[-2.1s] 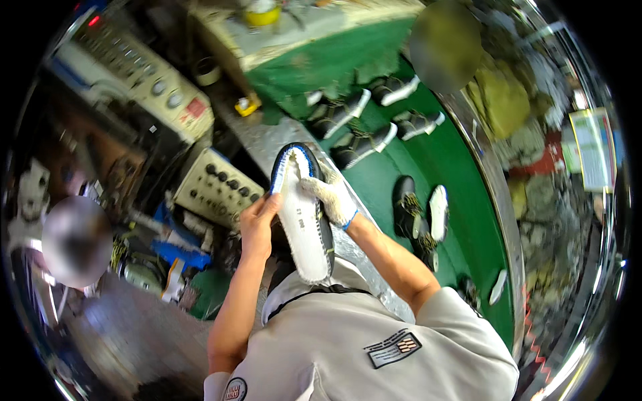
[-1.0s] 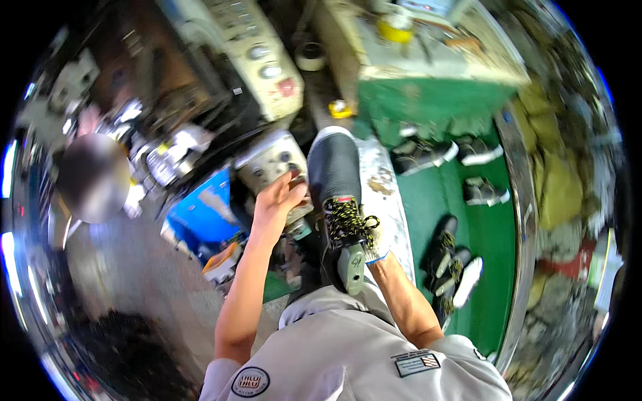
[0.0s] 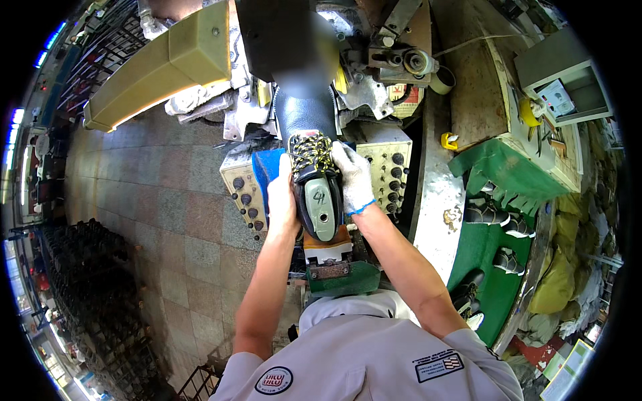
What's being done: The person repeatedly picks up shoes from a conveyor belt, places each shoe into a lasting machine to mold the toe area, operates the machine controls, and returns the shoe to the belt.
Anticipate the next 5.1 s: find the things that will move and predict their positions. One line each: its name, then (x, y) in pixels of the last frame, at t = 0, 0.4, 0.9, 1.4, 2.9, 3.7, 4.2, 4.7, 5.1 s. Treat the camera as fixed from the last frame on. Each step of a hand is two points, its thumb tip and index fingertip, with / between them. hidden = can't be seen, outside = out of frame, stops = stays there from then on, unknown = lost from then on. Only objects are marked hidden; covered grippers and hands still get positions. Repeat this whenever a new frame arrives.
black shoe with yellow laces: (312, 160) (309, 156) (310, 156) (313, 157) (293, 164) (293, 164) (293, 164) (293, 164) hidden
black shoe with orange toe lining: hidden hidden hidden hidden (402, 245) (464, 278) stops
black shoe with yellow laces: (485, 214) (485, 214) (485, 214) (485, 214) (485, 214) (487, 220) (486, 228) (369, 200) (315, 157)
left hand: (282, 156)/(305, 159) (279, 150)/(307, 149) (284, 152)/(310, 150) (283, 156)/(304, 159) (413, 244)/(406, 220) (414, 250)/(408, 242) (427, 214)/(421, 206) (330, 160)/(326, 160) (273, 144)/(265, 132)
right hand: (334, 145)/(326, 143) (334, 142)/(324, 141) (332, 144)/(328, 141) (342, 140)/(334, 139) (455, 244)/(443, 216) (479, 220)/(472, 229) (485, 237)/(470, 219) (385, 189)/(372, 177) (337, 143)/(329, 135)

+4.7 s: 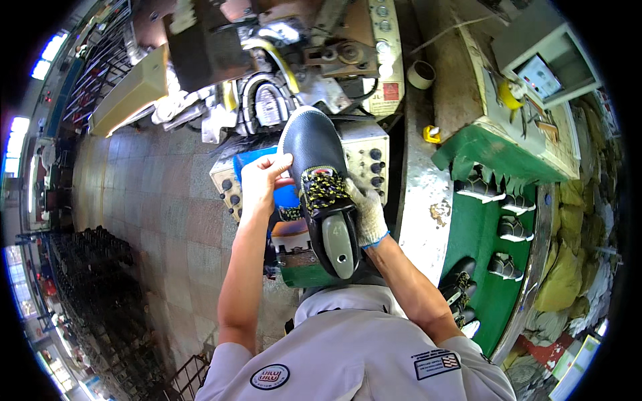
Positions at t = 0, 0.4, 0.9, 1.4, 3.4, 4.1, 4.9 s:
black shoe with yellow laces: (287, 209) hidden hidden hidden (278, 223) (384, 251) (459, 257)
black shoe with yellow laces: (320, 190) (269, 153) (269, 150) (269, 150) (270, 165) stops
left hand: (289, 156)/(288, 158) (239, 145)/(234, 134) (251, 150)/(277, 150) (256, 151)/(278, 149) (294, 252)/(274, 250) (363, 227)/(378, 229) (421, 264)/(419, 253)
right hand: (345, 182)/(334, 172) (296, 139)/(292, 134) (298, 137)/(292, 137) (297, 141)/(294, 140) (372, 218)/(377, 197) (412, 227)/(389, 211) (480, 242)/(485, 248)

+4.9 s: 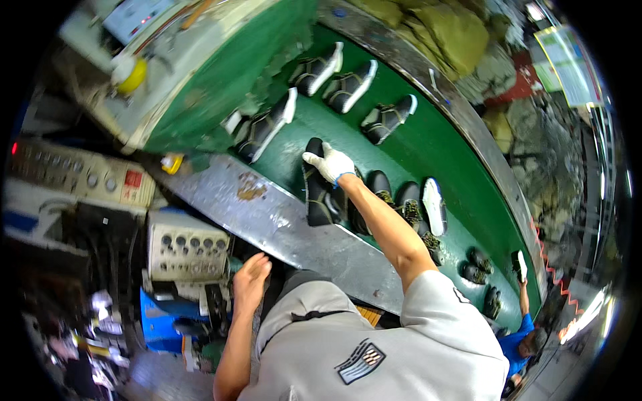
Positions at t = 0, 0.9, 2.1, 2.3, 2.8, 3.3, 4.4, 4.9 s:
black shoe with yellow laces: (321, 182) (312, 170) stops
black shoe with yellow laces: (125, 358) (125, 358) (125, 358) (125, 358) (125, 358) (125, 358) (125, 358) (176, 359)
black shoe with yellow laces: (388, 118) (348, 141) (129, 343) (128, 343) (128, 344) (128, 338) (134, 341) (134, 341)
left hand: (269, 266)/(263, 255) (230, 252)/(231, 247) (132, 348)/(128, 342) (138, 348)/(139, 332) (134, 350)/(135, 334) (134, 343)/(134, 328) (205, 327)/(201, 332) (213, 316)/(204, 322)
right hand: (308, 157)/(329, 144) (365, 167)/(346, 155) (126, 322)/(126, 313) (124, 326)/(124, 319) (126, 324)/(125, 303) (126, 317)/(131, 311) (159, 287)/(161, 276) (169, 296)/(171, 276)

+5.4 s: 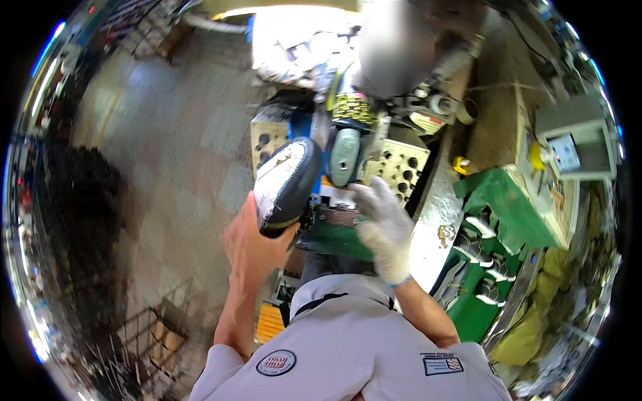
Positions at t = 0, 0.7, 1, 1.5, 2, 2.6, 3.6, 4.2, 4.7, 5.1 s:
black shoe with yellow laces: (287, 185) (443, 310) (459, 328) stops
black shoe with yellow laces: (349, 125) (332, 123) (307, 117) (328, 187) hidden hidden hidden hidden hidden (284, 207)
black shoe with yellow laces: (477, 244) (477, 244) (477, 244) (479, 246) (444, 200) (366, 122) (356, 116) (356, 119) (352, 129) (352, 129)
left hand: (292, 226)/(258, 192) (340, 136)/(320, 125) (301, 148)/(291, 138) (278, 183)/(269, 186) (421, 154)/(417, 155) (316, 103)/(314, 92) (325, 117)/(346, 125) (329, 120)/(346, 127) (328, 209)/(315, 191) (279, 225)/(277, 215)
right hand: (355, 222)/(373, 182) (473, 290)/(463, 298) (471, 260)/(465, 269) (479, 249)/(477, 247) (443, 201)/(424, 195) (384, 124)/(375, 117) (372, 121)/(360, 121) (374, 123)/(364, 125) (424, 211)/(422, 207) (423, 207)/(416, 193)

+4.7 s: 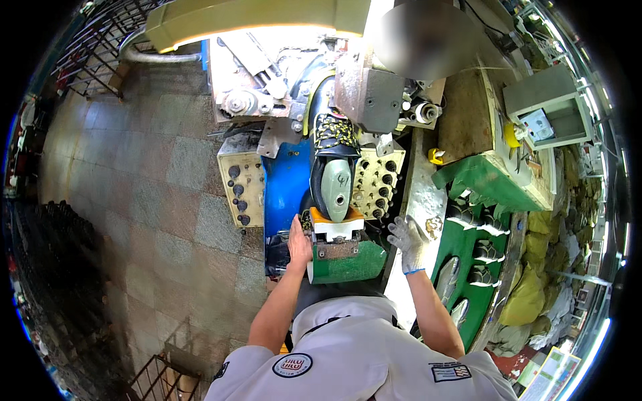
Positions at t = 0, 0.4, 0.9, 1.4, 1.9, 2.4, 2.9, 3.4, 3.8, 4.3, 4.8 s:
black shoe with yellow laces: hidden (267, 243) (417, 254) (453, 286) (453, 304) (453, 304) (453, 304) hidden hidden hidden hidden
black shoe with yellow laces: (483, 278) (483, 278) (483, 278) (483, 278) (486, 277) (493, 278) (445, 227) (379, 197) (351, 173) (334, 143) (337, 142)
left hand: (310, 232)/(294, 215) (267, 265)/(261, 253) (401, 237)/(392, 212) (463, 269)/(455, 261) (414, 249)/(409, 244) (421, 253)/(415, 249) (440, 187)/(434, 184) (339, 125)/(344, 143) (308, 128)/(310, 129) (312, 129)/(300, 119) (317, 120)/(302, 107)
right hand: (412, 222)/(408, 216) (414, 226)/(403, 209) (452, 237)/(429, 217) (479, 274)/(472, 266) (477, 280)/(473, 290) (488, 288)/(484, 279) (458, 234)/(442, 222) (399, 194)/(377, 191) (379, 164)/(362, 150) (358, 132)/(347, 124) (359, 131)/(345, 125)

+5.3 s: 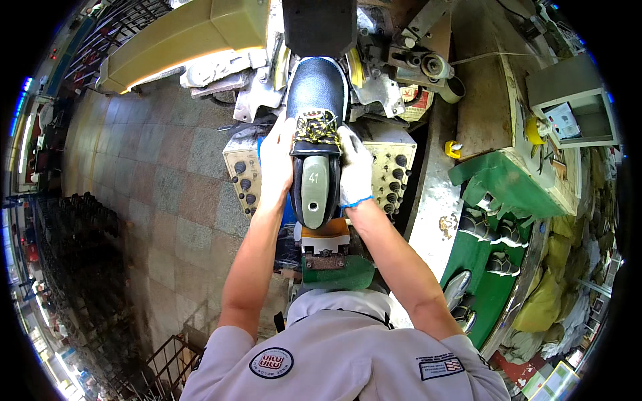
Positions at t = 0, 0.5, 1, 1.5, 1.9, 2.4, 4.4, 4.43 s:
black shoe with yellow laces: hidden hidden hidden hidden hidden (319, 202) (477, 304) (477, 304)
black shoe with yellow laces: (316, 142) (320, 141) (320, 140) (322, 143) (328, 153) stops
left hand: (295, 124)/(297, 110) (291, 136)/(311, 137) (294, 137)/(320, 138) (298, 139)/(323, 140) (291, 162)/(301, 158) (318, 224)/(304, 205) (421, 258)/(416, 250) (419, 258)/(414, 250)
right hand: (341, 132)/(340, 122) (345, 129)/(334, 128) (345, 131)/(332, 132) (350, 130)/(334, 139) (371, 145)/(361, 140) (415, 210)/(407, 200) (473, 262)/(473, 272) (471, 254)/(469, 264)

